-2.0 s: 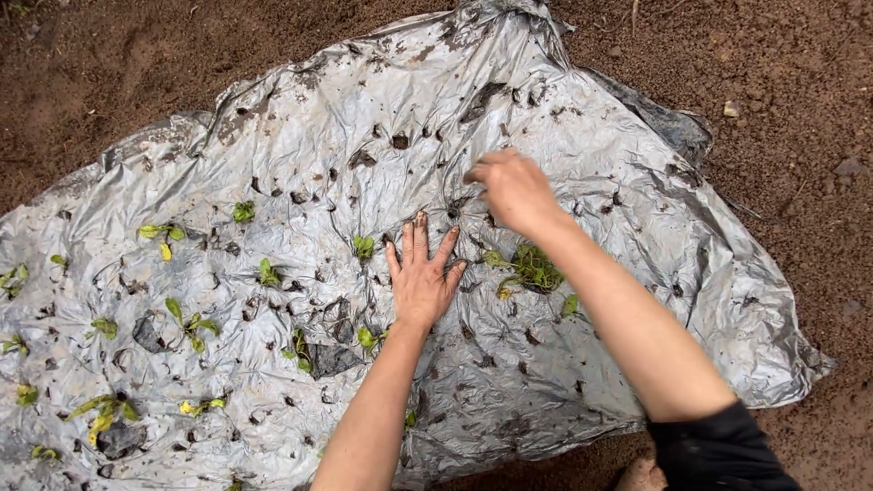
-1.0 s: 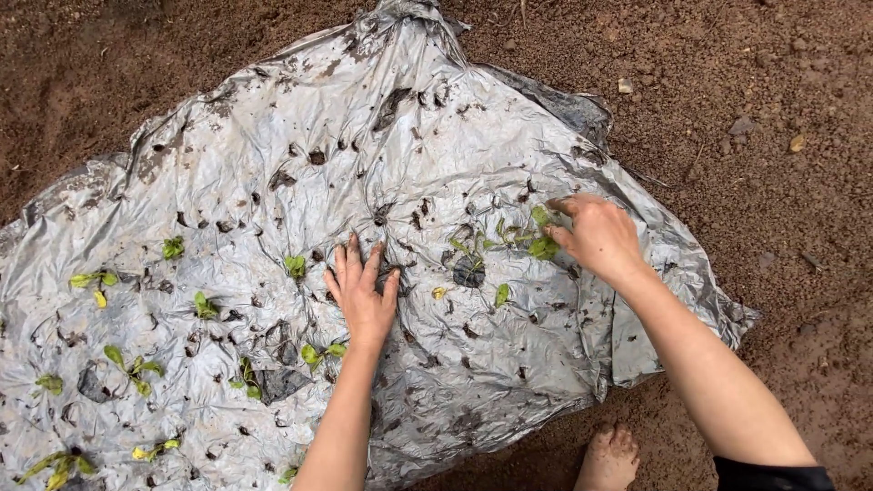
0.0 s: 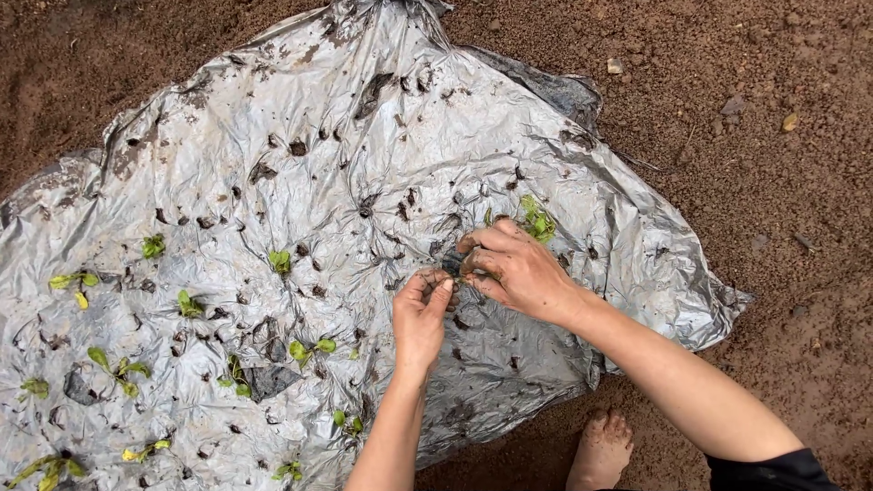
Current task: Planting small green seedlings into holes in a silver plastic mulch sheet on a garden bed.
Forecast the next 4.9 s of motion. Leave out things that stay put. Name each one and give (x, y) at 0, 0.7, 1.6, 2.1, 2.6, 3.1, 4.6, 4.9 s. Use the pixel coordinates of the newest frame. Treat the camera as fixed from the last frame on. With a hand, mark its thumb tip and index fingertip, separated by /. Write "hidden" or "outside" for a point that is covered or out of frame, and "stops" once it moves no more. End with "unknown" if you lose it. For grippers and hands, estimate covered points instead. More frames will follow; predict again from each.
seedling with two broad leaves: (458, 273) (446, 265) (411, 253) (341, 215) (335, 216) (346, 227) (362, 213) (362, 213)
left hand: (447, 279)/(450, 278) (438, 299)/(416, 287) (422, 290)/(407, 270) (400, 271)/(381, 251) (400, 272)/(381, 254) (400, 272)/(382, 255) (472, 334)/(449, 307) (469, 333)/(447, 304)
right hand: (467, 276)/(470, 274) (458, 291)/(451, 269) (429, 260)/(441, 258) (364, 215)/(370, 212) (350, 213)/(360, 213) (355, 219)/(365, 219) (402, 272)/(405, 272) (400, 275)/(403, 272)

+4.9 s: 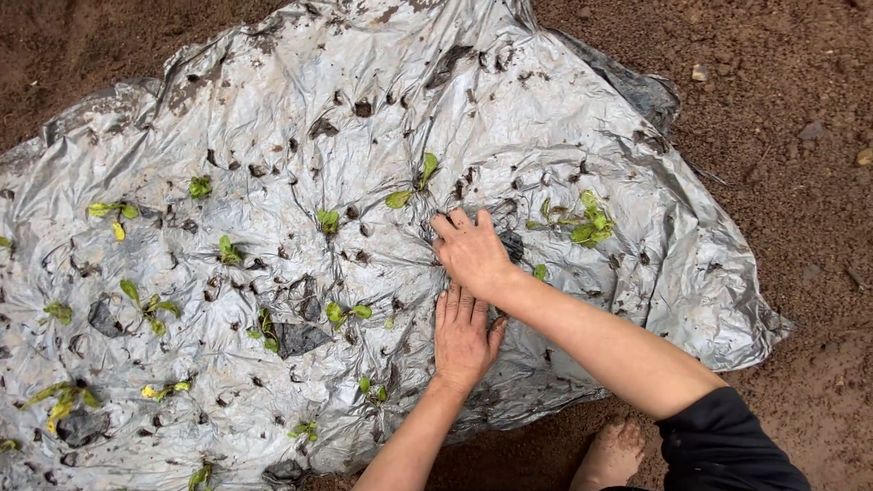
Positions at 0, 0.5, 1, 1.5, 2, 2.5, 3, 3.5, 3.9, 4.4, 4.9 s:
small wilted seedling: (548, 215) (546, 216) (539, 235) (511, 277) (509, 292) (502, 300) (461, 263) (445, 266) (440, 266) (450, 264) (450, 264)
left hand: (502, 321)/(485, 288) (502, 322)/(485, 284) (520, 308)/(520, 281) (509, 291)/(511, 290) (511, 304)/(513, 306) (505, 313)/(507, 314) (488, 325)/(477, 300) (487, 326)/(478, 302) (486, 327)/(476, 303) (524, 434)/(535, 394) (524, 425)/(532, 383)
right hand: (445, 252)/(448, 250) (576, 231)/(576, 228) (545, 245)/(542, 248) (518, 282)/(517, 268) (526, 294)/(516, 277) (519, 304)/(505, 265) (476, 269)/(478, 266) (456, 269)/(463, 264) (449, 264)/(459, 267) (498, 326)/(492, 312) (564, 264)/(565, 243)

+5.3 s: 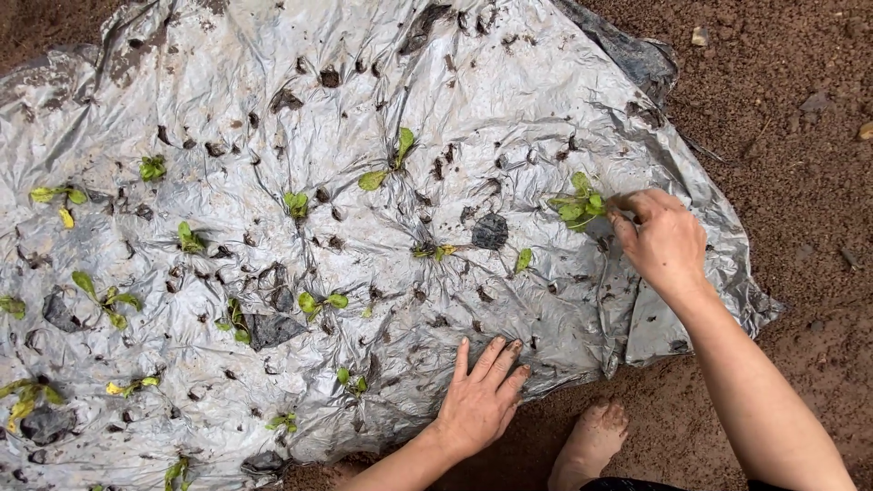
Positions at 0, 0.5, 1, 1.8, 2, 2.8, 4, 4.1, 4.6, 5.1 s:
thin green seedling: hidden hidden hidden (622, 208) (608, 206) (567, 234) (563, 256) (558, 255) (551, 270) (553, 269)
bunch of green seedlings: (580, 203) (616, 201) (623, 204) (628, 220) stops
left hand: (519, 401)/(527, 367) (536, 379)/(540, 351) (543, 358)/(543, 333) (562, 268)/(565, 241) (569, 242)/(565, 234) (515, 254)/(519, 258) (507, 285)/(513, 277) (505, 286)/(510, 274) (498, 288)/(493, 273) (471, 308)/(475, 295)
right hand: (613, 219)/(619, 200) (629, 210)/(627, 200) (652, 193)/(654, 178) (595, 224)/(601, 224) (583, 232)/(587, 228) (553, 253)/(554, 242) (530, 273)/(535, 269) (526, 275)/(528, 266) (522, 285)/(522, 279) (520, 284)/(526, 284)

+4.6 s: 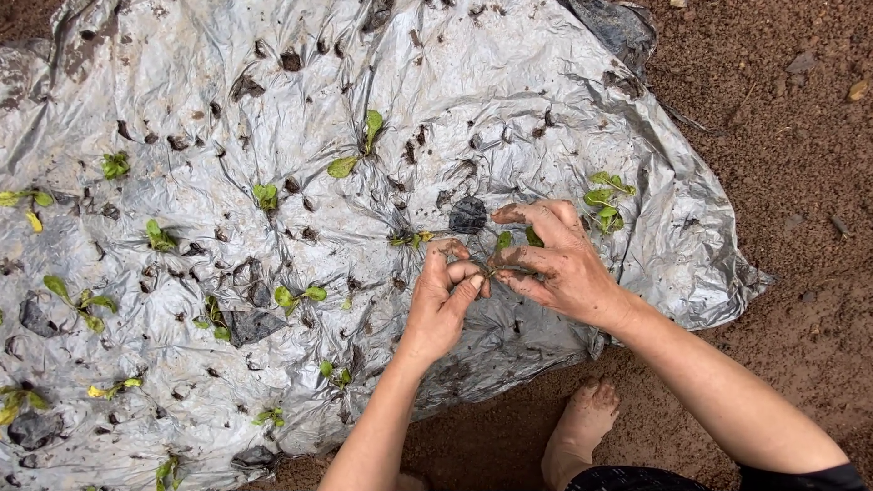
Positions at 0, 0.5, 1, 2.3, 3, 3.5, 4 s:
thin green seedling: (516, 254) (524, 252) (465, 295) (451, 325) stops
leafy green seedling: hidden hidden hidden hidden (560, 233) (539, 261) (521, 262)
left hand: (475, 274)/(469, 258) (451, 295)/(454, 282) (458, 373)/(474, 349) (474, 369)/(480, 356) (539, 286)/(544, 271) (526, 282)/(532, 278) (502, 291)/(502, 273)
right hand: (497, 270)/(498, 263) (498, 268)/(504, 268) (477, 323)/(467, 304) (564, 211)/(569, 202) (567, 248)/(578, 237) (562, 274)/(567, 272) (528, 280)/(523, 261)

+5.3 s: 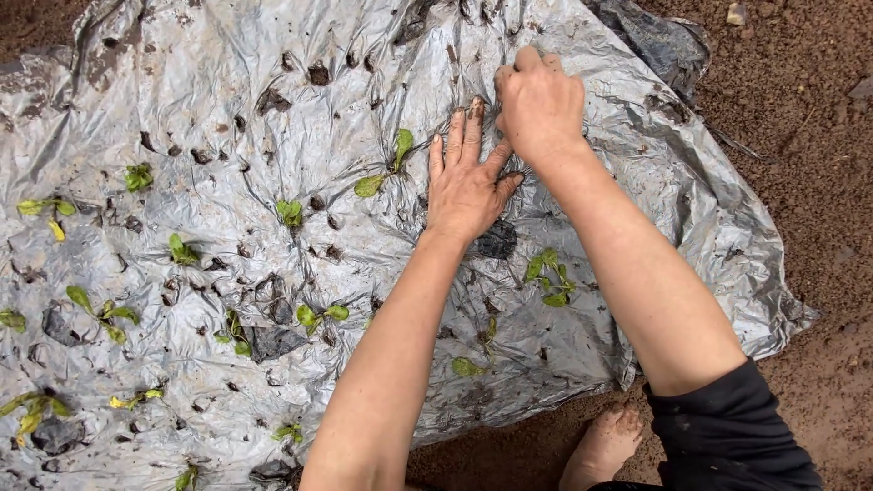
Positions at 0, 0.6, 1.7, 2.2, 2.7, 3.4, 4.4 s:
leafy green seedling: (552, 280) (552, 280) (563, 282) (575, 275) (552, 284) (554, 287) hidden
left hand: (521, 178)/(513, 130) (518, 178)/(512, 135) (565, 291)/(563, 285) (557, 296)/(562, 296) (558, 310)/(554, 297) (541, 301)/(542, 295) (514, 192)/(495, 144)
right hand: (502, 120)/(511, 93) (504, 90)/(504, 90) (579, 290)/(579, 281) (585, 299)/(586, 297) (576, 308)/(583, 307) (571, 306)/(571, 301) (503, 114)/(504, 118)

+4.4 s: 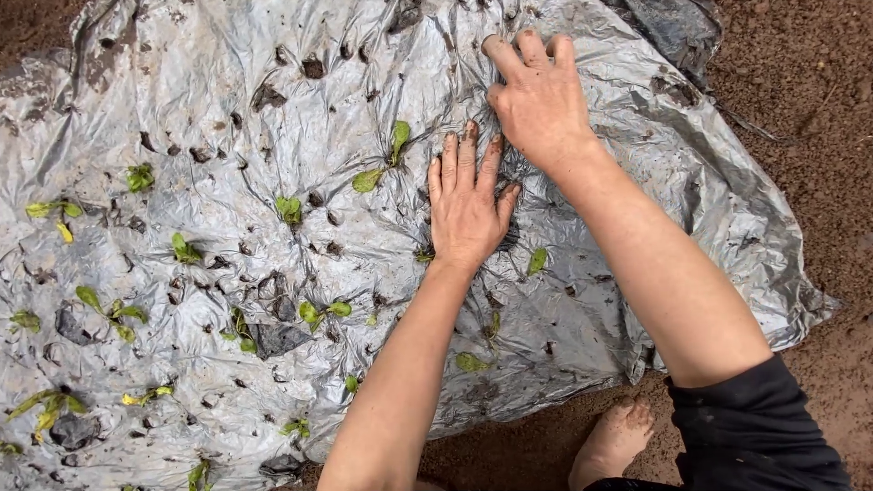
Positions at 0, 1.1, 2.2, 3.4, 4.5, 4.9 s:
tiny green seedling: hidden hidden (559, 209) (582, 216) stops
bunch of green seedlings: (654, 242) (654, 242) (654, 242) (654, 242) (623, 297) (613, 297)
left hand: (517, 186)/(496, 137) (520, 200)/(502, 147) (579, 298)/(565, 240) (570, 314)/(566, 267) (595, 305)/(595, 299) (581, 304)/(574, 297)
right hand: (504, 105)/(505, 109) (574, 120)/(570, 92) (567, 221)/(565, 193) (681, 247)/(681, 240) (620, 306)/(624, 294) (624, 312)/(614, 286)

